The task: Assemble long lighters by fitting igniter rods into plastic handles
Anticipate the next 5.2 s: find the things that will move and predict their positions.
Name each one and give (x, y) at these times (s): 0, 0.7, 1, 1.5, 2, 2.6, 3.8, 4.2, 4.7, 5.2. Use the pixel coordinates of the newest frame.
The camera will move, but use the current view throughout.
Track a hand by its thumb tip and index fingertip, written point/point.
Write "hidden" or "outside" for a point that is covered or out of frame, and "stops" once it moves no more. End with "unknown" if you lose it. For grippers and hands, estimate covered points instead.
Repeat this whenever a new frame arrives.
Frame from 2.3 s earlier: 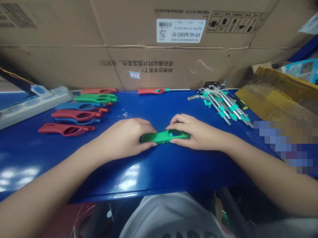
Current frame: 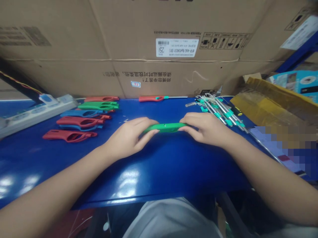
green long lighter: (168, 127) (164, 140) (166, 135) (165, 131) (165, 135) (157, 123) (163, 134) (162, 133) (162, 135) (165, 134)
left hand: (156, 133)/(159, 126) (164, 146)/(164, 143) (160, 144)/(158, 136) (157, 140)/(156, 132) (159, 140)/(163, 134) (148, 127)/(150, 122) (158, 141)/(157, 141) (160, 140)/(155, 146) (159, 143)/(155, 146) (159, 140)/(163, 130)
right hand: (180, 128)/(180, 128) (173, 140)/(166, 140) (175, 138)/(169, 134) (179, 132)/(175, 130) (176, 135)/(174, 135) (193, 120)/(191, 118) (177, 133)/(173, 132) (178, 133)/(173, 133) (179, 135)/(173, 136) (176, 134)/(176, 133)

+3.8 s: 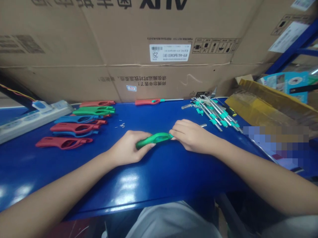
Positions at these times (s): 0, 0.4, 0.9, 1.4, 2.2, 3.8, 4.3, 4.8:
green long lighter: (159, 138) (158, 137) (159, 139) (162, 138) (166, 136) (166, 138) stops
black and yellow screwdriver: (231, 112) (231, 112) (231, 112) (231, 112) (231, 112) (229, 106) (241, 75) (113, 91)
left hand: (154, 145)/(153, 145) (156, 144)/(152, 150) (156, 147)/(152, 150) (156, 143)/(159, 134) (149, 143)/(154, 136) (153, 143)/(157, 136) (152, 143)/(156, 137) (154, 144)/(159, 136)
right hand: (174, 137)/(170, 135) (174, 136)/(170, 136) (175, 138)/(170, 139) (172, 137)/(172, 136) (193, 110)/(194, 107) (224, 109)/(228, 106) (232, 77)/(235, 82) (136, 94)/(144, 93)

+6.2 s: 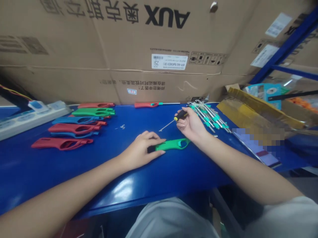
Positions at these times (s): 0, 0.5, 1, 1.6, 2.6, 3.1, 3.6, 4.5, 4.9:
black and yellow screwdriver: (180, 116) (177, 123) (178, 122) (182, 121) (184, 119) (184, 118) (183, 117) stops
small silver screw: (160, 130) (159, 144) (162, 143) stops
left hand: (164, 152)/(168, 142) (167, 153)/(167, 141) (164, 145)/(164, 145) stops
right hand: (179, 105)/(181, 111) (175, 112)/(176, 117) (176, 111)/(178, 116) (182, 107)/(183, 114) (186, 108)/(186, 113) (183, 106)/(187, 111) (178, 109)/(178, 108) (182, 116)/(190, 99) (180, 119)/(190, 100)

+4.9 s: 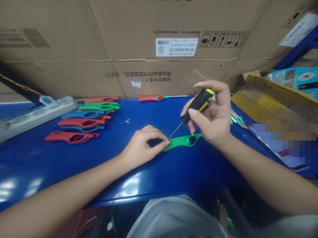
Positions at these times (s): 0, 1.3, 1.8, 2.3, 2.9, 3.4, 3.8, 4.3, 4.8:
black and yellow screwdriver: (196, 107) (185, 117) (184, 118) (184, 119) (184, 119) (182, 121) (176, 123) (167, 123) (162, 119)
small silver screw: (167, 140) (166, 146) (166, 147) (166, 146) (166, 146) (166, 146) hidden hidden hidden
left hand: (169, 142)/(169, 143) (168, 154)/(173, 140) stops
right hand: (188, 113)/(200, 88) (179, 125)/(179, 102) (178, 127)/(178, 103) (178, 127)/(178, 104) (177, 128)/(178, 105) (175, 131)/(175, 108) (164, 132)/(164, 118) (159, 130)/(155, 119) (164, 115)/(151, 110)

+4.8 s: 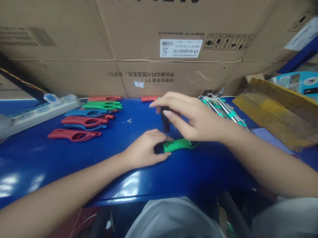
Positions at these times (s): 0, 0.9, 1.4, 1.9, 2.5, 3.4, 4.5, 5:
black and yellow screwdriver: (166, 120) (173, 126) (173, 118) (171, 119) (171, 120) (171, 122) (172, 121) (174, 127)
right hand: (167, 116)/(154, 111) (169, 123)/(157, 114) (165, 122)/(153, 105) (168, 122)/(150, 105) (168, 122)/(149, 107) (164, 128)/(152, 111) (163, 125)/(153, 115) (163, 133)/(153, 125)

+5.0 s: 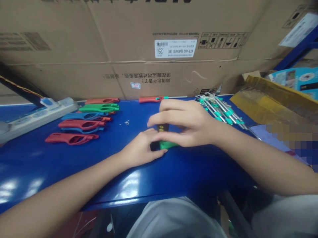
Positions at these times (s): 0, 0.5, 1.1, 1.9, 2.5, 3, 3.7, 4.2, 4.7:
green long lighter: (173, 144) (177, 143) (174, 143) (178, 144) (171, 139) (164, 121) (155, 105) (155, 102) (157, 102)
black and yellow screwdriver: (163, 128) (162, 123) (158, 123) (163, 125) (243, 80) (237, 106) (250, 113) stops
left hand: (165, 149)/(167, 142) (165, 149)/(166, 143) (165, 149)/(169, 142) (166, 150)/(168, 143) (160, 148)/(162, 139) (152, 124)/(154, 121) (146, 108)/(147, 105) (145, 106)/(146, 102) (150, 107)/(154, 98)
right hand: (156, 134)/(147, 126) (157, 129)/(148, 120) (155, 128)/(143, 119) (150, 135)/(151, 124) (232, 81)/(230, 78) (234, 112)/(230, 112) (191, 108)/(185, 103) (197, 110)/(194, 108) (196, 111)/(195, 111)

